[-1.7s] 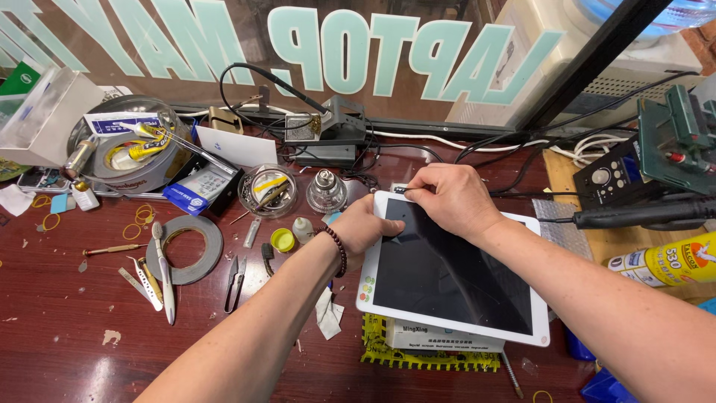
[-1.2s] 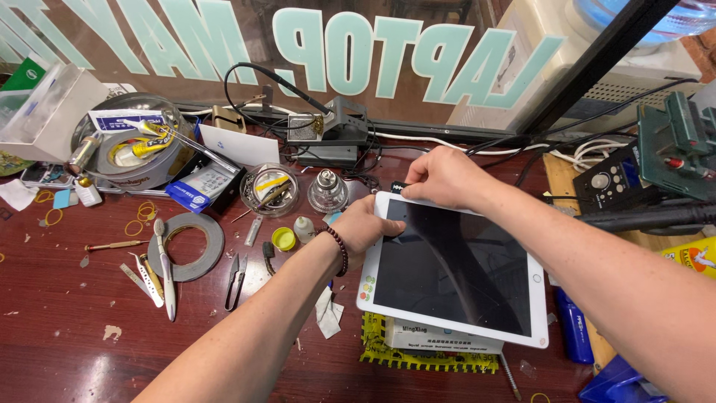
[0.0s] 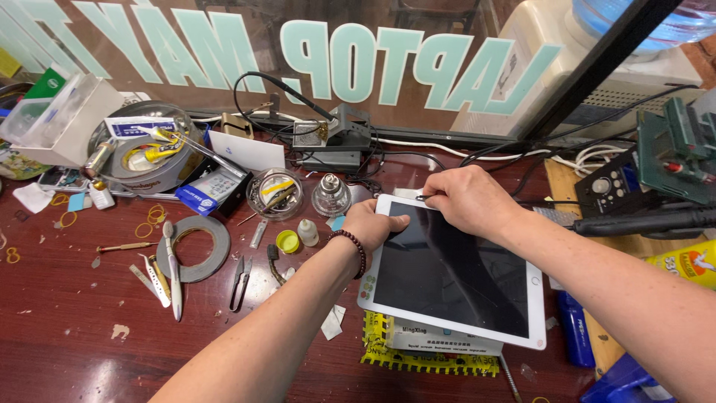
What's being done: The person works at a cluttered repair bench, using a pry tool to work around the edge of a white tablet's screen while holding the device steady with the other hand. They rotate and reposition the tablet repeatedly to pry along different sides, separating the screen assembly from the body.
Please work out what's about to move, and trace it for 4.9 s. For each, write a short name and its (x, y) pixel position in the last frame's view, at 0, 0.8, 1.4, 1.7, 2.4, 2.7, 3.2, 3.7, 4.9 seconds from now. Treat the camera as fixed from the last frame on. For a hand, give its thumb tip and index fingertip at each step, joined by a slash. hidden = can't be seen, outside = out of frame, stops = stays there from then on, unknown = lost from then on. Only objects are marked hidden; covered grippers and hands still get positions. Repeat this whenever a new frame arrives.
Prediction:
white tablet: (452, 271) (449, 268) (445, 268) (444, 266) (446, 262) (447, 264) (448, 263) (447, 263) (441, 258)
small black pry blade: (423, 198) (447, 199) (462, 207) (462, 205) (471, 204) (480, 204) (480, 205) (481, 205) (461, 203)
left hand: (406, 219)/(402, 212) (406, 218)/(381, 194) (435, 207)/(438, 202) (439, 201)/(436, 201) (454, 201)/(454, 182) (467, 209)/(462, 199) (467, 204)/(463, 200) (465, 205)/(462, 203) (402, 218)/(400, 213)
right hand: (428, 200)/(429, 196) (453, 207)/(453, 199) (467, 212)/(469, 206) (468, 210)/(469, 204) (482, 207)/(469, 181) (489, 212)/(471, 172) (495, 210)/(479, 202) (493, 210)/(494, 208) (463, 203)/(466, 199)

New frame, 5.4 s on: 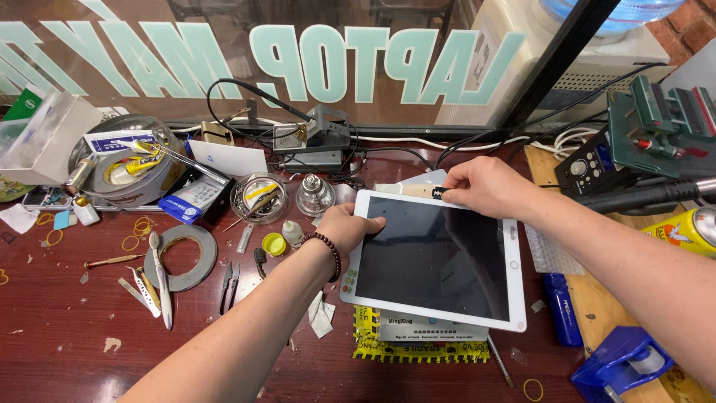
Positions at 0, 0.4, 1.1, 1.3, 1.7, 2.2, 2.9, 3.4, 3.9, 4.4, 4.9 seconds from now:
small black pry blade: (439, 193) (459, 199) (483, 203) (488, 204) (494, 204) (516, 194) (314, 163) (297, 163) (442, 129) (521, 205) (540, 197)
left hand: (383, 220)/(378, 216) (384, 219)/(380, 214) (385, 219)/(380, 214) (384, 218)/(379, 213) (386, 220)/(381, 214) (388, 220)/(382, 216) (306, 220)/(307, 225) (278, 217)/(281, 222) (327, 214)/(328, 219) (400, 223)/(376, 211) (504, 213)/(504, 211)
right hand: (446, 197)/(448, 192) (469, 199)/(470, 196) (493, 204)/(490, 200) (496, 206)/(495, 202) (506, 206)/(504, 201) (527, 197)/(529, 193) (317, 164)/(320, 158) (305, 165)/(308, 161) (445, 133)/(443, 131) (531, 210)/(531, 205) (547, 202)/(543, 202)

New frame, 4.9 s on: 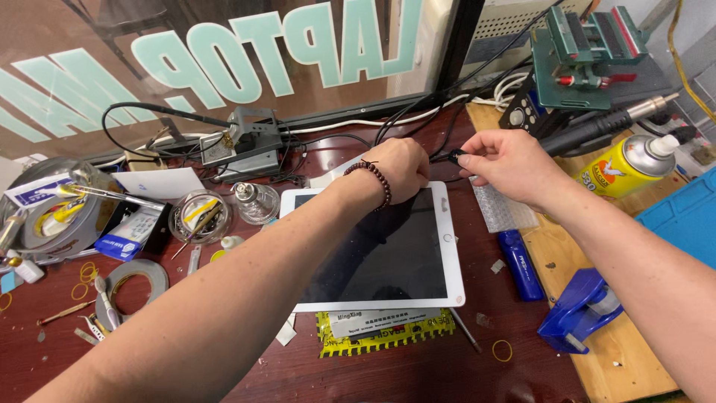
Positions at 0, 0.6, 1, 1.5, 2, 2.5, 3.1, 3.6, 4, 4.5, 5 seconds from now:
small black pry blade: (456, 157) (482, 158) (482, 162) (474, 164) (432, 169) (423, 172) (415, 173) (409, 170) (409, 168) (402, 175) (383, 172)
left hand: (420, 181)/(422, 179) (427, 172)/(422, 172) (419, 137)/(413, 149) (407, 173)/(406, 174) (343, 146)/(330, 127) (298, 228)/(281, 216) (306, 233)/(312, 228) stops
right hand: (463, 161)/(461, 161) (488, 163)/(485, 161) (489, 168)/(486, 167) (480, 169)/(477, 168) (442, 172)/(444, 166) (433, 173)/(435, 168) (422, 174)/(426, 171) (418, 173)/(421, 168) (417, 174)/(421, 174) (412, 177)/(417, 173) (392, 174)/(398, 170)

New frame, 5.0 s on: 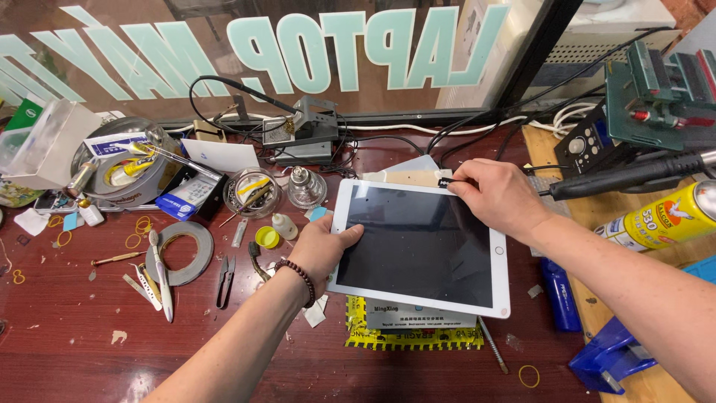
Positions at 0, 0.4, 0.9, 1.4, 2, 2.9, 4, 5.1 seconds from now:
white tablet: (417, 245) (413, 246) (408, 246) (409, 245) (407, 245) stops
small black pry blade: (445, 182) (444, 185) (421, 185) (388, 175) (371, 178) (348, 171) (337, 168) (336, 168)
left hand: (360, 229)/(362, 226) (359, 228)/(364, 224) (360, 220)/(360, 209) (359, 219)/(359, 206) (357, 218)/(357, 201) (354, 217)/(353, 203) stops
right hand: (454, 186)/(460, 183) (450, 192)/(455, 184) (428, 188)/(434, 186) (394, 178)/(402, 176) (380, 180)/(387, 182) (355, 173)/(363, 172) (341, 172)/(348, 169) (339, 175)/(350, 174)

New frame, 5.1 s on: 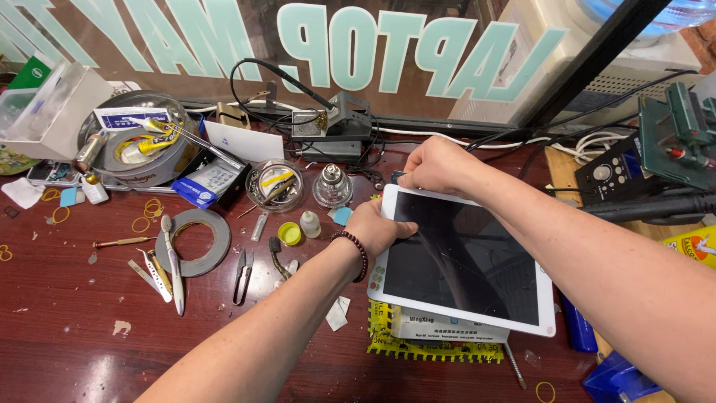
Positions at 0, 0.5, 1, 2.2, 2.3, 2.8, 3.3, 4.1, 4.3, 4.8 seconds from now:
white tablet: (461, 260) (461, 260) (463, 260) (468, 263) (469, 263) (474, 273) stops
small black pry blade: (397, 177) (413, 185) (450, 191) (523, 209) (538, 212) (571, 244) (562, 264) (560, 260) stops
left hand: (416, 228)/(410, 215) (416, 226)/(410, 215) (416, 226)/(412, 214) (420, 230)/(416, 217) (421, 231)/(419, 217) (460, 209)/(451, 191) (503, 217)/(499, 213) (518, 223)/(510, 220) (521, 212)/(505, 207) (535, 223)/(500, 214)
right hand: (402, 184)/(410, 184) (419, 189)/(425, 187) (459, 195)/(463, 192) (534, 217)/(542, 215) (550, 219)/(554, 216) (571, 252)/(567, 261) (563, 271)/(558, 279) (559, 267)/(553, 276) (557, 267)/(551, 276) (555, 265)/(547, 272)

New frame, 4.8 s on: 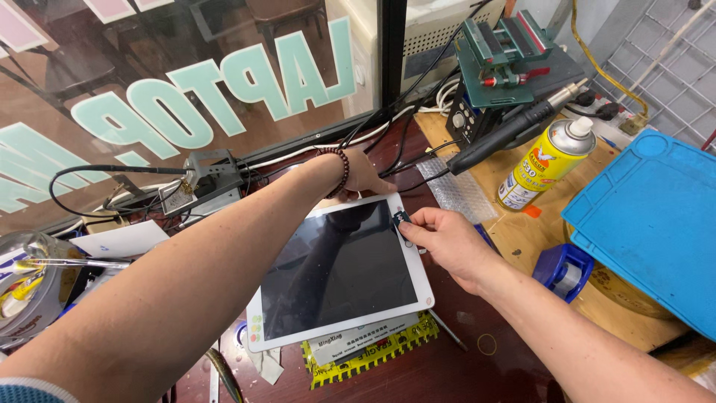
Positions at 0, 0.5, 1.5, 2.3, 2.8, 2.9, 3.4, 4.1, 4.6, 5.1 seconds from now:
white tablet: (337, 270) (337, 272) (336, 267) (338, 261) (326, 266) (324, 268) (291, 274) (222, 278) (236, 281) (237, 284)
small black pry blade: (401, 219) (404, 222) (407, 218) (402, 178) (386, 180) (383, 182) (378, 210) (350, 199) (332, 117) (341, 224)
translucent plastic sheet: (318, 193) (318, 193) (318, 193) (318, 193) (318, 193) (318, 193) (318, 193) (362, 223) (368, 163) (347, 234)
left hand: (392, 190)/(363, 195) (401, 207)/(396, 188) (380, 223)/(376, 196) (240, 256)/(250, 255) (269, 314)/(281, 310) (266, 315)/(278, 306) (195, 279)/(222, 266) (101, 255)/(141, 246) (127, 241)/(170, 237) (143, 232)/(172, 237)
right hand: (400, 227)/(399, 236) (403, 228)/(402, 234) (409, 224)/(406, 231) (405, 186)/(407, 188) (389, 188)/(387, 191) (387, 189)/(387, 193) (385, 215)/(385, 222) (358, 205)/(362, 208) (345, 126)/(352, 127) (346, 230)/(348, 238)

